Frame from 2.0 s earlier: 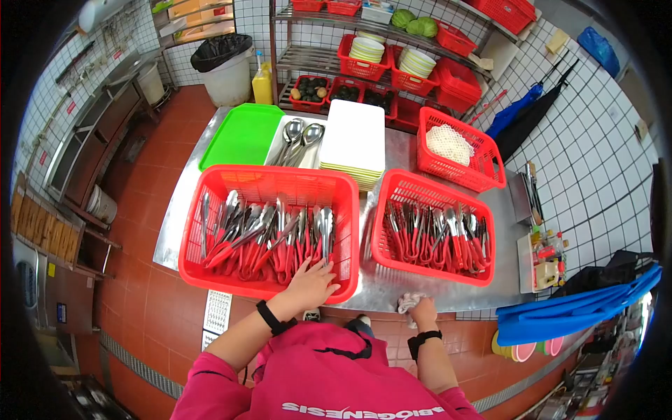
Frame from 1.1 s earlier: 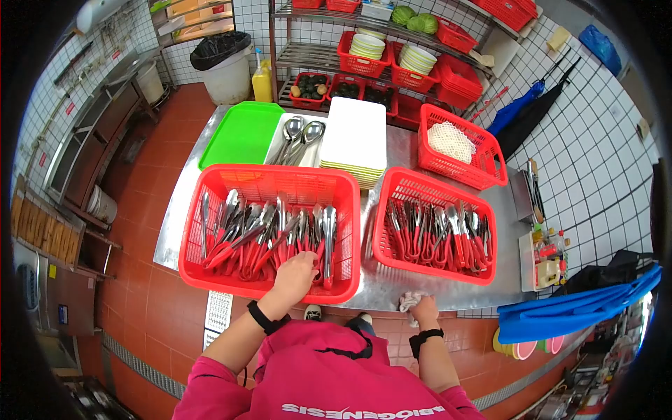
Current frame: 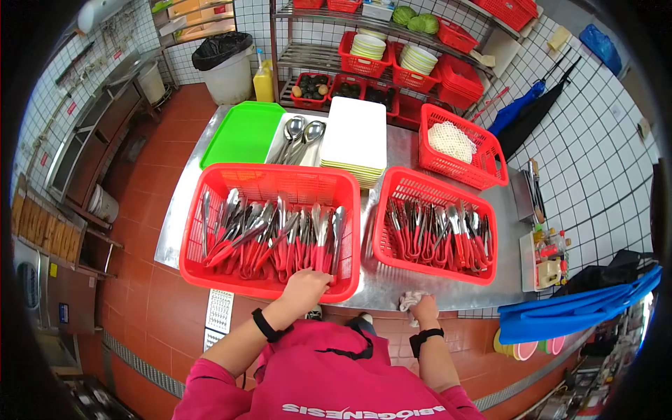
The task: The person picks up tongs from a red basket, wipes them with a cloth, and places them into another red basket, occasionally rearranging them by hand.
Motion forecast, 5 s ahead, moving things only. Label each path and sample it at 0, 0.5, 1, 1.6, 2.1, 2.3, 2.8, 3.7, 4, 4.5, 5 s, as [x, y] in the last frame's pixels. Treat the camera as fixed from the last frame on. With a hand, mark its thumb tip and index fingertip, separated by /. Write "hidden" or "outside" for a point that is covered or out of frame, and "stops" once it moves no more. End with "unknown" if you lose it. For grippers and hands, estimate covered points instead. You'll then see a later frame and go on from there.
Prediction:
white wiping cloth: [410, 300] [411, 300] [416, 305] [447, 301] [448, 299] [446, 299] [451, 301] [458, 258] [433, 274] [438, 268] [437, 268]
red-handled steel tongs: hidden hidden hidden [497, 243] [495, 244] [492, 246] [470, 259] [417, 275] [406, 276] [346, 245] [319, 250]
left hand: [327, 286]/[330, 281] [334, 288]/[326, 278] [334, 282]/[331, 272] [459, 286]/[458, 274] [488, 271]/[483, 259] [485, 272]/[477, 262] [446, 282]/[438, 279] [382, 303]/[375, 304] [365, 304]/[359, 306] [315, 286]/[311, 292] [309, 276]/[301, 271]
right hand: [409, 309]/[419, 300] [408, 309]/[418, 299] [418, 312]/[424, 301] [450, 304]/[454, 297] [450, 304]/[453, 296] [449, 302]/[452, 295] [452, 307]/[456, 296] [459, 273]/[466, 261] [436, 282]/[442, 267] stops

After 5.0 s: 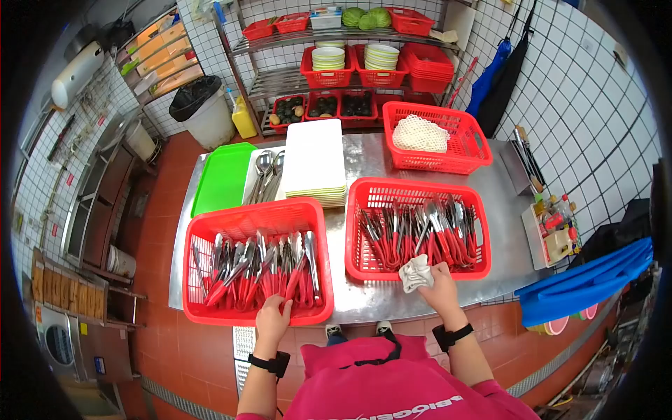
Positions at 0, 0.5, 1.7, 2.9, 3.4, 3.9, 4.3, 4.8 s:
white wiping cloth: [416, 274] [427, 287] [437, 297] [440, 301] [395, 285] [381, 258] [364, 269] [360, 268]
red-handled steel tongs: hidden [456, 233] [481, 235] [419, 263] [366, 276] [335, 285] [318, 295] [255, 275]
left hand: [289, 302]/[282, 299] [298, 304]/[296, 294] [474, 276]/[475, 258] [382, 283]/[375, 298] [353, 317]/[351, 323] [315, 318]/[332, 323] [302, 324]/[314, 331] [257, 307]/[265, 310]
right hand: [419, 287]/[426, 269] [436, 297]/[438, 281] [442, 303]/[444, 290] [443, 308]/[446, 296] [407, 300]/[404, 275] [389, 268]/[389, 248] [370, 278]/[369, 258] [365, 280]/[369, 258]

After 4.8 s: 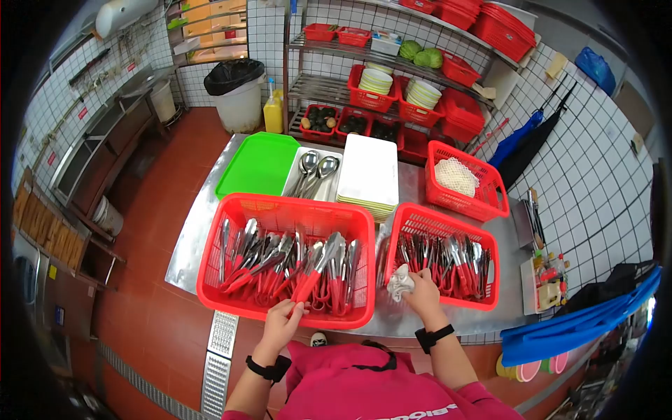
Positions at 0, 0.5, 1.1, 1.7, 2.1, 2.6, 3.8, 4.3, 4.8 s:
white wiping cloth: [400, 282] [400, 284] [401, 284] [424, 325] [448, 324] [444, 322] [438, 323] [451, 324] [430, 301]
all-steel tongs: hidden hidden hidden hidden hidden [497, 266] [492, 269] [458, 275] [407, 286]
left hand: [302, 304]/[307, 308] [315, 304]/[306, 294] [316, 303]/[304, 290] [312, 298]/[305, 287] [387, 300]/[388, 290] [482, 307]/[485, 292] [490, 280]/[480, 278] [434, 287]/[429, 296] [380, 313]/[378, 319]
right hand: [404, 294]/[409, 275] [405, 295]/[411, 277] [406, 294]/[410, 276] [430, 333]/[427, 319] [451, 329]/[455, 317] [447, 326]/[449, 317] [449, 327]/[450, 315] [453, 331]/[454, 320] [436, 314]/[438, 290]

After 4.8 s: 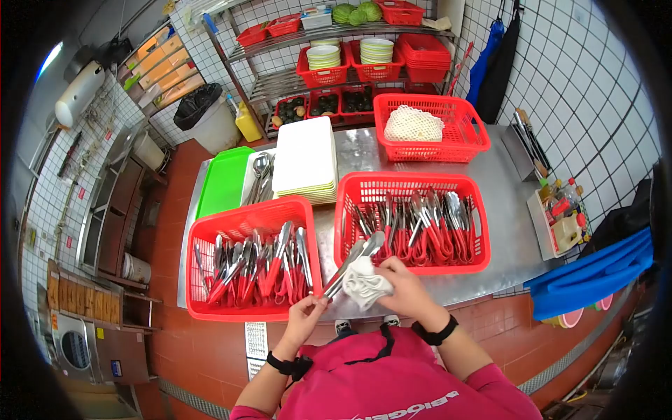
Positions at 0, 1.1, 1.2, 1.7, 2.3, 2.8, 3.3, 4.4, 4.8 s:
white wiping cloth: [365, 282] [336, 265] [334, 269] [348, 298] [391, 306] stops
all-steel tongs: [350, 267] [289, 290] [262, 282] [235, 268] [222, 282] [228, 284] [245, 278] [239, 280] [231, 294]
left hand: [323, 300]/[324, 306] [259, 317]/[264, 319] [239, 314]/[244, 316] [225, 300]/[231, 303] [207, 309]/[212, 323] [212, 309]/[217, 320] [239, 306]/[238, 308] [237, 309]/[238, 317] [232, 319]/[228, 330]
right hand: [378, 296]/[373, 269] [341, 279]/[345, 259] [341, 283]/[345, 260] [355, 309]/[355, 288] [391, 313]/[399, 300] stops

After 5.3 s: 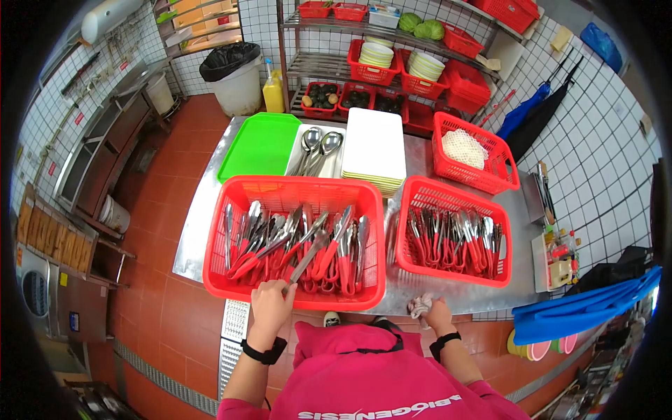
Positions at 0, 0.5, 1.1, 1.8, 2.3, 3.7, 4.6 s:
white wiping cloth: [420, 307] [420, 306] [419, 306] [419, 307] [420, 306] [419, 306] [453, 301]
red-handled steel tongs: [300, 243] [300, 243] [301, 238] [296, 248] [273, 252] [306, 246] [338, 241]
left hand: [294, 286]/[284, 288] [302, 280]/[289, 269] [291, 275]/[275, 260] [276, 272]/[269, 271] [248, 284]/[250, 287] [300, 281]/[286, 268] [352, 271]/[346, 258]

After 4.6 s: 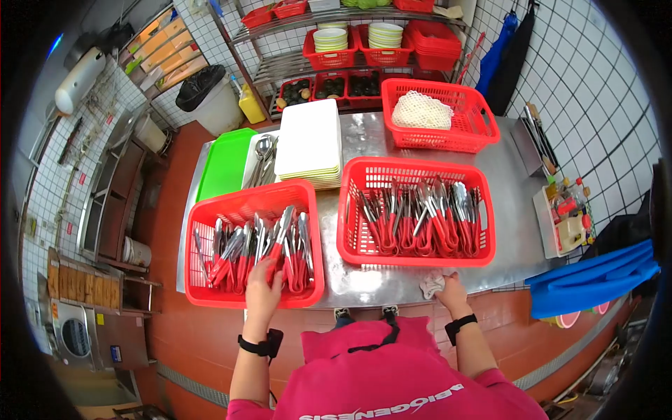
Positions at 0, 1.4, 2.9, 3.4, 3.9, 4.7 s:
white wiping cloth: [433, 285] [425, 283] [339, 257] [322, 269] [322, 272] [328, 279]
red-handled steel tongs: [425, 218] [435, 214] [298, 278] [238, 264] [225, 258] [226, 256]
left hand: [279, 272]/[272, 260] [458, 230]/[443, 222] [259, 308]/[262, 314] [213, 296]/[214, 301] [227, 287]/[220, 280] [236, 289]/[238, 294]
right hand: [435, 294]/[439, 280] [432, 289]/[435, 275] [348, 271]/[348, 247] [332, 282]/[330, 258] [329, 286]/[330, 262] [338, 291]/[336, 269]

